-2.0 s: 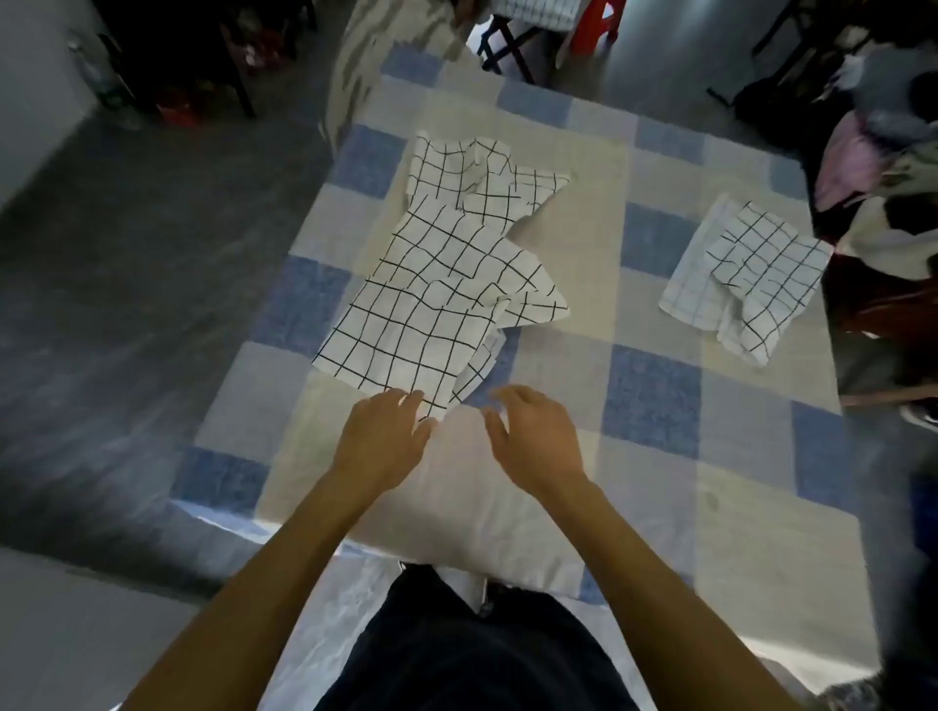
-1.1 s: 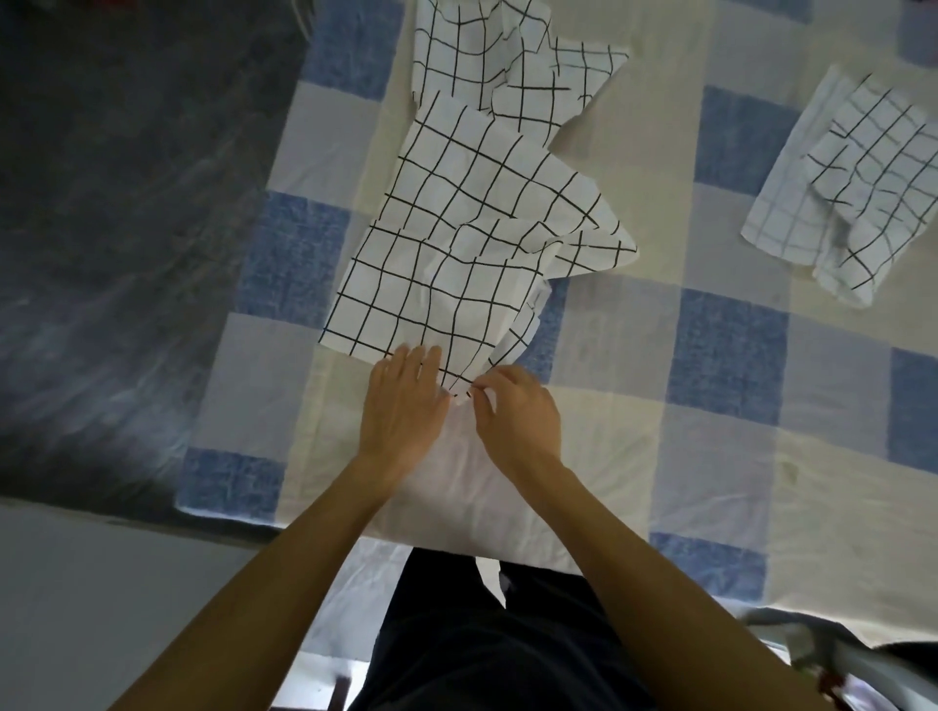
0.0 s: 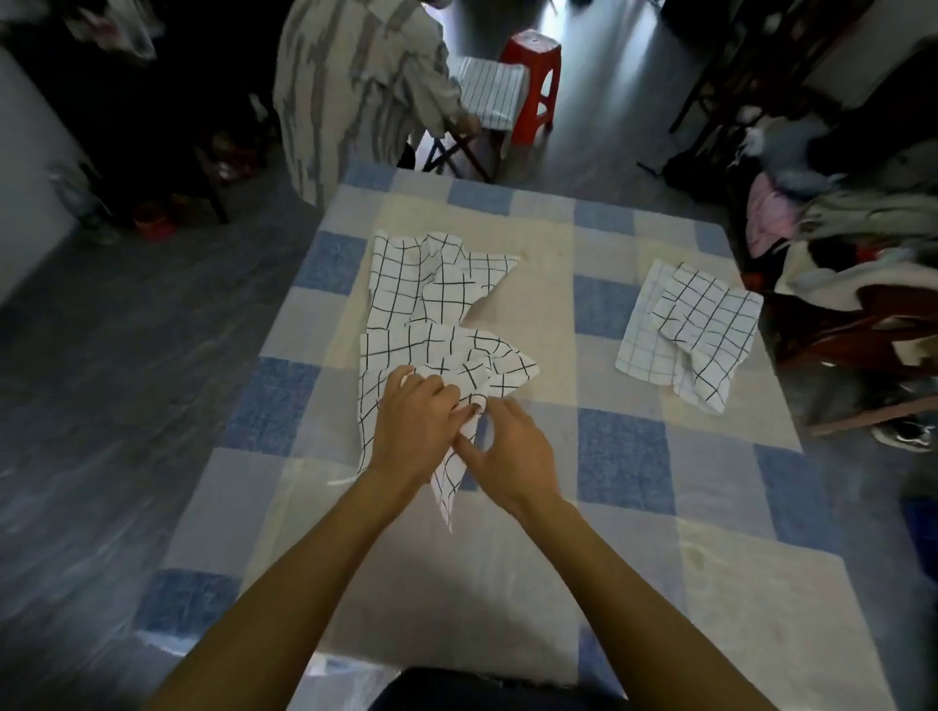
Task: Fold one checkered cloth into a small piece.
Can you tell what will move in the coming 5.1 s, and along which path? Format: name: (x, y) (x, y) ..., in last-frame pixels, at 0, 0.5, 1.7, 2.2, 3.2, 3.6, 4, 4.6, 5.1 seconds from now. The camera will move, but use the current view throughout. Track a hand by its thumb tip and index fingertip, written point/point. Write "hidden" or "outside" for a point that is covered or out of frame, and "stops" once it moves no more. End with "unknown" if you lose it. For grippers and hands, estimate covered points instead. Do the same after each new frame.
white checkered cloth: (447, 374) (543, 406) (570, 347) (547, 383) (533, 311) (529, 288) (527, 299) (514, 339) (509, 358)
left hand: (461, 409)/(447, 412) (543, 349)/(496, 373) (566, 254)/(568, 248) (638, 295)/(649, 269) (431, 192)/(426, 192) (460, 160)/(452, 157) (467, 189)/(459, 187) (417, 324)/(423, 309) (411, 296)/(424, 293)
right hand: (451, 426)/(476, 405) (575, 366)/(565, 361) (671, 336)/(662, 343) (636, 285)/(638, 281) (701, 244)/(717, 245) (674, 217)/(688, 217) (649, 237)/(653, 241) (609, 391)/(604, 378) (614, 404)/(595, 392)

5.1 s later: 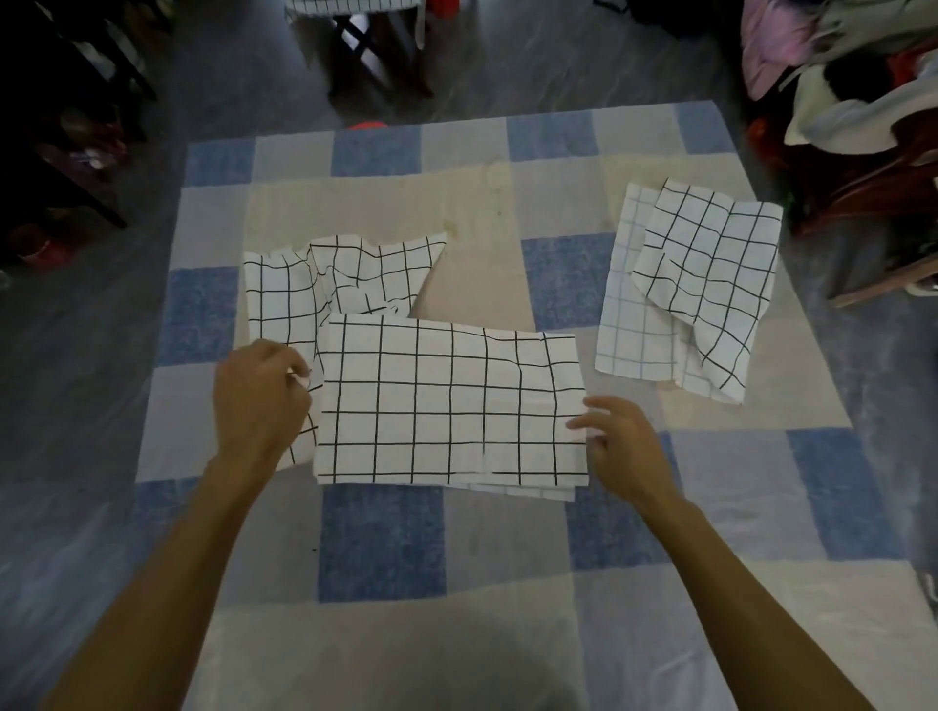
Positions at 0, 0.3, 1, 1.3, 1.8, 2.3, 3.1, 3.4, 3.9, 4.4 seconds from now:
white checkered cloth: (451, 408) (456, 403) (458, 403) (441, 404) (402, 459) (450, 516) (487, 519) (490, 532) (546, 517) (568, 509)
left hand: (284, 384)/(303, 373) (433, 301)/(440, 288) (458, 322)/(468, 325) (421, 335)/(433, 333) (369, 403)/(387, 392) (366, 438)/(381, 424) (513, 468)/(518, 418) (427, 473)/(437, 452) (440, 474)/(467, 458) (522, 454)/(557, 437)
right hand: (600, 440)/(572, 429) (547, 348)/(542, 339) (511, 343)/(504, 311) (488, 349)/(492, 344) (561, 421)/(571, 414) (677, 434)/(650, 402) (554, 430)/(549, 406) (555, 483)/(560, 458) (704, 439)/(710, 434) (574, 462)/(608, 460)

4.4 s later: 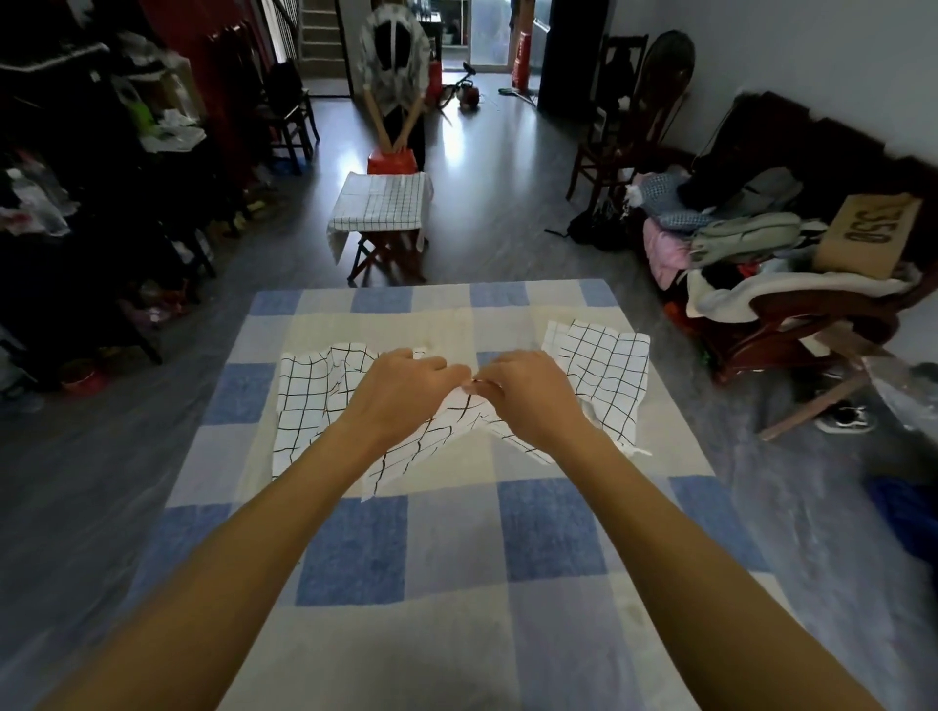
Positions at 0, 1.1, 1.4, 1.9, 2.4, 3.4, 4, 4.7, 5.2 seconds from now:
white checkered cloth: (466, 418) (440, 410) (449, 430) (481, 449) (478, 441) (496, 383) (479, 413) (458, 420) (477, 423)
left hand: (443, 388)/(459, 378) (426, 398)/(436, 386) (430, 397)/(408, 394) (429, 418)/(422, 404) (408, 422)/(398, 408) (470, 377)/(470, 374) (446, 357)/(456, 347) (431, 342)/(444, 325) (437, 391)/(449, 381)
right hand: (463, 380)/(486, 395) (441, 404)/(456, 374) (455, 395)/(470, 405) (504, 387)/(541, 410) (543, 386)/(556, 395) (518, 337)/(548, 343) (519, 383)/(517, 386) (477, 369)/(473, 374) (496, 393)/(498, 393)

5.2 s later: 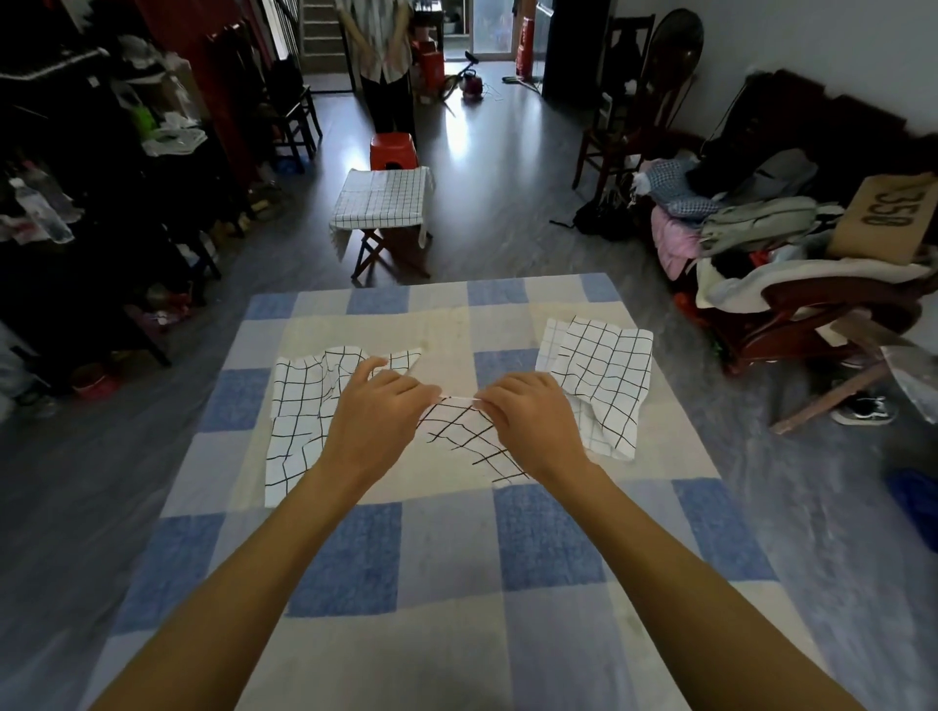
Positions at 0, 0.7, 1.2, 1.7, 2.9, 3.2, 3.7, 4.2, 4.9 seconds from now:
white checkered cloth: (462, 435) (468, 439) (465, 446) (451, 430) (476, 475) (460, 462) (467, 444) (440, 449) (464, 447)
left hand: (419, 403)/(431, 392) (451, 411)/(449, 394) (441, 400)/(443, 403) (408, 381)/(417, 387) (478, 412)/(477, 357) (440, 410)/(451, 411) (436, 425)/(438, 403) (403, 408)/(427, 413) (454, 407)/(458, 378)
right hand: (481, 403)/(484, 403) (475, 401)/(484, 406) (511, 382)/(511, 380) (521, 405)/(539, 387) (472, 429)/(490, 348) (475, 435)/(486, 362) (479, 392)/(479, 397) (471, 404)/(469, 409) (470, 423)/(469, 419)

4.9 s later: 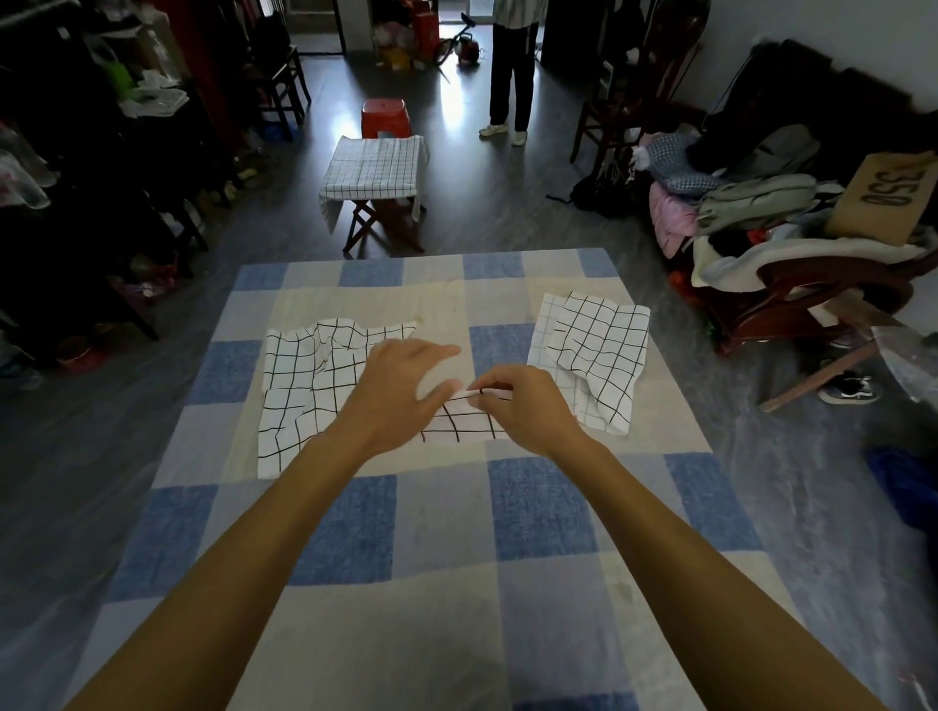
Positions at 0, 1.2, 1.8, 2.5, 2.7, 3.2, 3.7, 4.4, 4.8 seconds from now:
white checkered cloth: (462, 418) (454, 388) (458, 400) (465, 391) (465, 391) (444, 398) (405, 396) (412, 390) (443, 375)
left hand: (452, 377)/(455, 349) (417, 379)/(419, 365) (433, 354)/(434, 344) (420, 352)/(420, 330) (418, 350)/(419, 324) (426, 335)/(435, 323) (379, 328)/(387, 318) (371, 444)/(379, 436) (365, 482)/(375, 486)
right hand: (468, 394)/(466, 390) (498, 367)/(495, 370) (493, 353)/(486, 348) (502, 335)/(495, 332) (503, 332)/(497, 331) (422, 324)/(417, 315) (375, 314)/(380, 317) (392, 302)/(398, 315) (462, 297)/(466, 308)

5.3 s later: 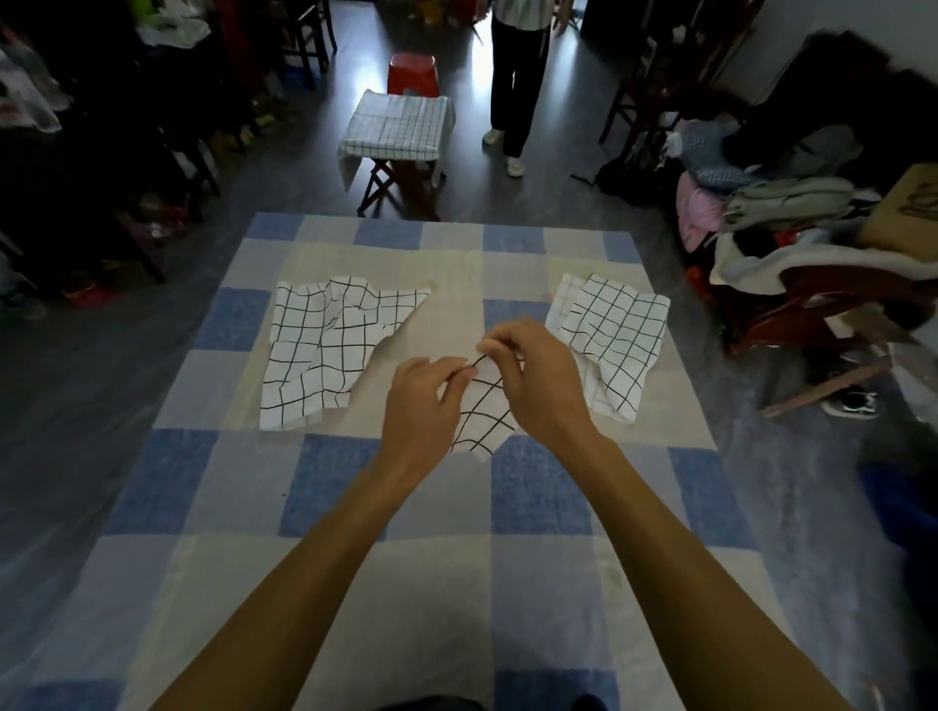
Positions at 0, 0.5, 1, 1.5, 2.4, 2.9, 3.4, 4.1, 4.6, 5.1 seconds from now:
white checkered cloth: (481, 410) (465, 418) (460, 431) (468, 436) (460, 427) (461, 420) (453, 412) (471, 397) (465, 413) (395, 457)
left hand: (467, 367)/(471, 366) (426, 393)/(434, 407) (428, 393)/(435, 401) (442, 400)/(418, 352) (419, 399)/(428, 380) (421, 389)/(428, 362) (450, 382)/(456, 353) (445, 374)/(446, 371) (433, 383)/(431, 381) (386, 423)/(395, 409)
right hand: (486, 338)/(483, 348) (494, 376)/(510, 382) (497, 382)/(496, 390) (483, 416)/(492, 431) (501, 395)/(491, 383) (513, 380)/(500, 374) (469, 394)/(464, 378) (491, 355)/(478, 363) (498, 353)/(485, 359) (379, 406)/(380, 400)

